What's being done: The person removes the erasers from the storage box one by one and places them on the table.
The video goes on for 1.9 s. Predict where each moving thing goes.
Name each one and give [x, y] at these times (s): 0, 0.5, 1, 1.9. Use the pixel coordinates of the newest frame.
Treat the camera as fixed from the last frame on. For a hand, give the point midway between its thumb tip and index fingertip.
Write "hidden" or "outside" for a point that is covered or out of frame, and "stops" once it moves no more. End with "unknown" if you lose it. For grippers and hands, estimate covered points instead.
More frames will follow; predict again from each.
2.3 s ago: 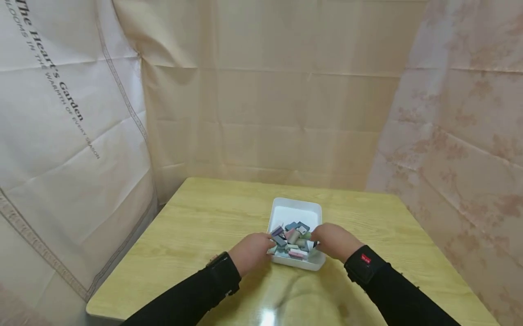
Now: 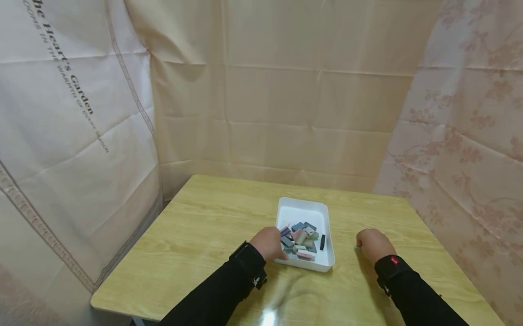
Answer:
right hand: [362, 245] [325, 238] [323, 244] unknown

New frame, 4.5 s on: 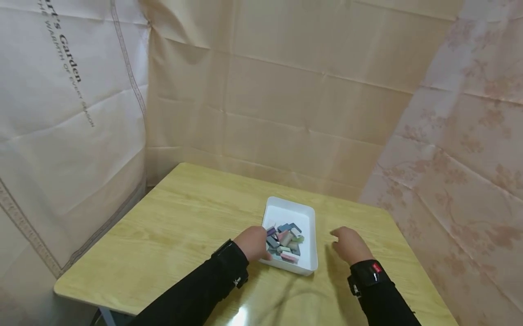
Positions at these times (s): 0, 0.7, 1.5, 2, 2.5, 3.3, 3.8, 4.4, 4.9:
narrow white eraser: [295, 232] [320, 231] [346, 231] hidden hidden hidden hidden hidden hidden
dark blue eraser: [296, 227] [296, 227] [296, 227] [296, 227] [296, 227] [288, 226] [335, 236] [334, 233] hidden

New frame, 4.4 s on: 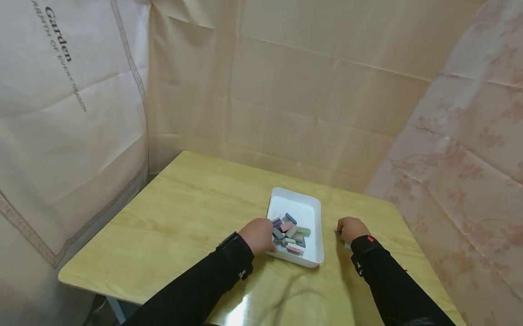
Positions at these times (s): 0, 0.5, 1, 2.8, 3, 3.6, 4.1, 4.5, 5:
dark blue eraser: [338, 233] hidden hidden [340, 248] stops
gray-beige eraser: [292, 231] [292, 231] [292, 231] [292, 231] [292, 231] [294, 233] [296, 234] [352, 260] hidden
right hand: [342, 234] [340, 237] [313, 222] [357, 270] [337, 253] [284, 236] [294, 237] [348, 260] [374, 281]

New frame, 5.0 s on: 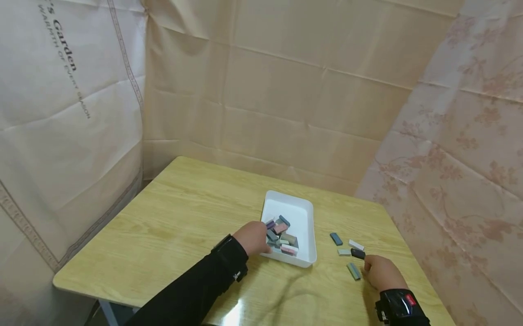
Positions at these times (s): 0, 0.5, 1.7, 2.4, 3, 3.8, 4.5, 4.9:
blue eraser: [284, 221] [284, 221] [299, 218] [332, 275] [337, 280] stops
dusty pink eraser: [280, 227] [280, 227] [280, 227] [280, 227] [280, 227] [327, 244] [367, 259] hidden
right hand: [368, 270] [337, 240] [298, 224] [331, 277] [313, 248] [283, 232] [369, 264] [373, 272]

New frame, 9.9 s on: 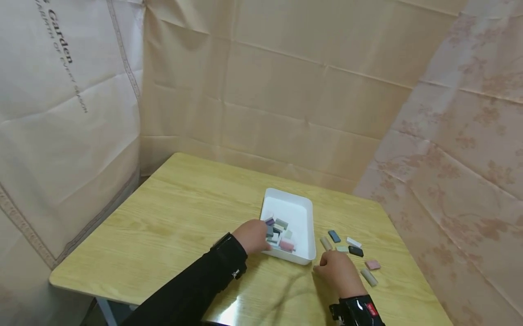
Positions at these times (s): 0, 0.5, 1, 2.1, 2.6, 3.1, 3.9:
pink eraser: [286, 245] [286, 245] [286, 245] [304, 241] hidden hidden [361, 288]
right hand: [320, 270] [325, 255] [321, 250] [304, 243] [356, 279] [329, 252] unknown

